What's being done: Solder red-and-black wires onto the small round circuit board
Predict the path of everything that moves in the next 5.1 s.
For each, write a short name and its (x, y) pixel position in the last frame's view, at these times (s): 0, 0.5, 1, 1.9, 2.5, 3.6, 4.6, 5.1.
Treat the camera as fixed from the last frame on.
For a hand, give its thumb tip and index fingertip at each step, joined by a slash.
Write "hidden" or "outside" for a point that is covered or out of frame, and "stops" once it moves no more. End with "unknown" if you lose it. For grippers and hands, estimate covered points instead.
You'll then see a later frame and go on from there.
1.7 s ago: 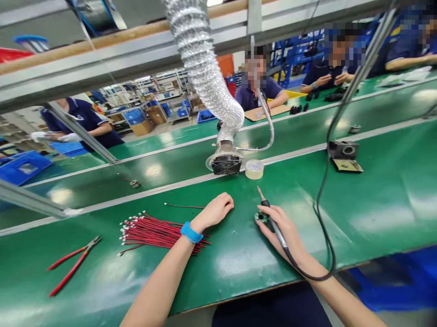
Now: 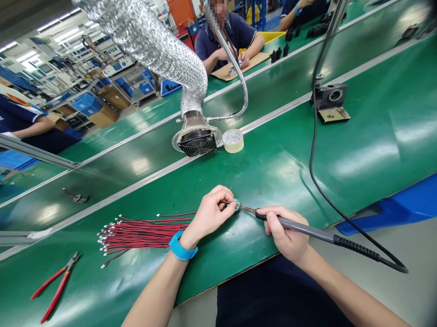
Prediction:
grey soldering iron: (307, 230) (313, 225) (304, 221) (313, 222) (307, 220) (291, 166) (258, 113) (269, 132)
small round circuit board: hidden (307, 86) (307, 86) (307, 86) (307, 86) (307, 86) (268, 118) (260, 125)
red-and-black wire with white plug: (184, 214) (187, 210) (188, 209) (193, 207) (194, 205) (182, 204) hidden hidden
right hand: (268, 212)/(258, 213) (273, 208)/(263, 210) (268, 207)/(259, 207) (274, 207)/(264, 208) (269, 206)/(259, 207) (270, 153)/(263, 146) (253, 110)/(251, 103) (258, 127)/(258, 117)

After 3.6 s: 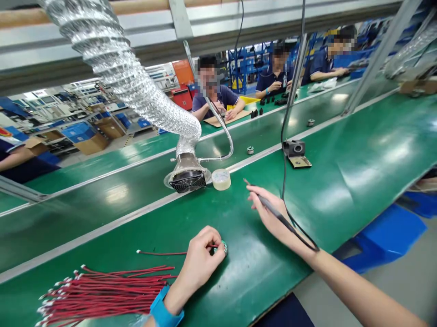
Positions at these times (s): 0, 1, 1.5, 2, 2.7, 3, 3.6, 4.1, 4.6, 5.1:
grey soldering iron: (272, 209) (243, 156) (253, 173) (258, 206) (244, 245) (245, 257) (282, 267) (296, 277) (296, 273) (296, 272)
small round circuit board: (223, 247) hidden hidden (111, 222) stops
small round circuit board: (250, 150) (246, 163) (245, 168) (243, 203) (227, 247) (227, 258) (224, 258) (225, 255) stops
red-and-black wire with white plug: (172, 253) hidden hidden (94, 219) stops
red-and-black wire with white plug: hidden hidden hidden hidden (133, 286) (152, 287) (167, 276) (174, 267) (176, 265) (179, 260)
right hand: (254, 196)/(248, 189) (239, 154)/(237, 149) (244, 169)/(243, 161) (241, 202)/(240, 191) (231, 240)/(225, 226) (229, 257)/(224, 237) (254, 249)/(247, 241) (258, 259)/(250, 261) (260, 255)/(252, 257) (260, 254)/(252, 257)

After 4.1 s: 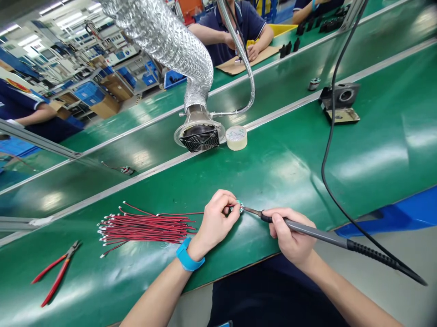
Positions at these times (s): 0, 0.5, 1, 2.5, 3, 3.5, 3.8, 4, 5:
grey soldering iron: (314, 233) (315, 229) (315, 228) (273, 100) (268, 100) (274, 108) (279, 125) (279, 138) (265, 171)
small round circuit board: (238, 208) (241, 207) (253, 203) hidden hidden hidden (100, 154) stops
small round circuit board: (314, 84) (314, 84) (314, 84) hidden hidden (265, 102) (268, 123) (266, 139) (263, 175)
red-and-black wire with white plug: (188, 213) (190, 211) (198, 206) hidden hidden (92, 123) outside stops
right hand: (273, 214)/(263, 215) (275, 211)/(265, 211) (275, 210)/(265, 211) (271, 99)/(269, 90) (267, 101)/(264, 94) (264, 108)/(266, 98) (264, 127)/(269, 113) (263, 141)/(268, 126) (259, 168)/(252, 160)

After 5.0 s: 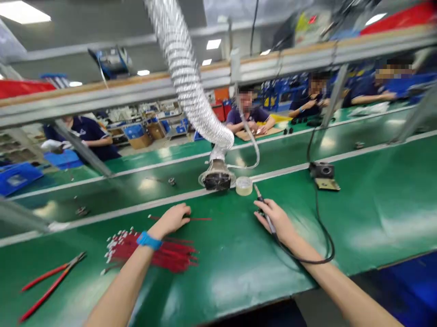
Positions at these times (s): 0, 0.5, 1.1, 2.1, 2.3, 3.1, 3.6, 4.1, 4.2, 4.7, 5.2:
grey soldering iron: (266, 216) (269, 217) (250, 232) (248, 232) (248, 229) (285, 243) (282, 249) (278, 246) stops
small round circuit board: (262, 213) (260, 212) (239, 223) (230, 230) stops
red-and-black wire with white plug: (191, 219) (174, 220) (182, 229) (192, 224) (193, 225) stops
left hand: (191, 220)/(192, 219) (210, 217)/(209, 220) (226, 218)/(224, 220) (234, 226)/(231, 231) (236, 227)/(232, 232) (235, 229)/(231, 235) stops
right hand: (261, 213)/(256, 205) (259, 213)/(257, 204) (241, 231)/(235, 218) (236, 229)/(232, 219) (238, 225)/(234, 218) (264, 228)/(257, 229) (262, 238)/(253, 241) (258, 235)/(251, 239) (258, 235)/(251, 239) (261, 234)/(253, 237) (260, 232)/(252, 236)

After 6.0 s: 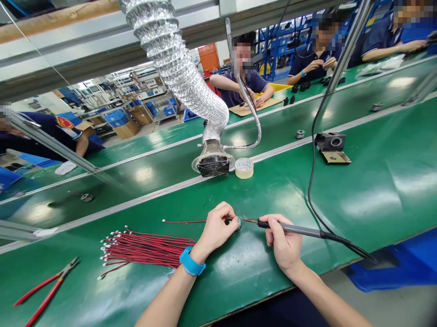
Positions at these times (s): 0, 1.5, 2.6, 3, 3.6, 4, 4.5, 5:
grey soldering iron: (295, 229) (277, 141) (281, 165) (272, 194) (263, 210) (258, 221) (254, 220) (305, 236)
small round circuit board: (237, 223) (216, 182) (140, 176) stops
small round circuit board: (300, 134) hidden (276, 162) (263, 192) (256, 213) (246, 223) (240, 222) (242, 222)
red-and-black wire with white plug: (191, 222) hidden (129, 170) stops
red-and-black wire with white plug: hidden hidden hidden (153, 233) (169, 224) (184, 228) (192, 231) (193, 227)
left hand: (237, 218)/(233, 222) (205, 208)/(205, 205) (185, 235)/(185, 232) (192, 231)/(193, 234) (210, 209)/(210, 215) (235, 209)/(237, 212) (242, 215)/(241, 221) (243, 218)/(241, 223)
right hand: (271, 216)/(260, 221) (279, 139)/(276, 130) (273, 164)/(273, 154) (261, 191)/(259, 181) (252, 209)/(249, 198) (246, 220)/(240, 206) (243, 222)/(237, 208) (278, 223)/(270, 224)

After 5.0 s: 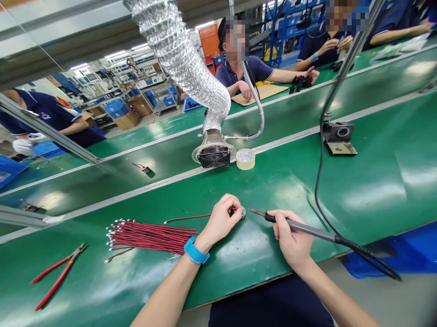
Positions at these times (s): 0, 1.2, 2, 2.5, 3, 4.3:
grey soldering iron: (304, 227) (300, 225) (276, 156) (280, 135) (282, 131) (278, 195)
small round circuit board: (241, 213) (243, 211) (246, 209) (247, 202) (176, 157) (159, 169)
small round circuit board: (326, 117) (326, 117) (326, 117) (326, 117) hidden (259, 197)
red-and-black wire with white plug: (193, 217) (198, 215) (200, 212) (206, 203) (143, 166) (141, 167)
left hand: (242, 209)/(240, 213) (241, 210)/(241, 213) (240, 207)/(238, 213) (242, 214)/(240, 206) (174, 161)/(175, 161) (188, 224)/(185, 227)
right hand: (277, 214)/(268, 215) (271, 211)/(262, 214) (272, 149)/(271, 142) (280, 134)/(280, 124) (286, 131)/(283, 121) (263, 192)/(262, 181)

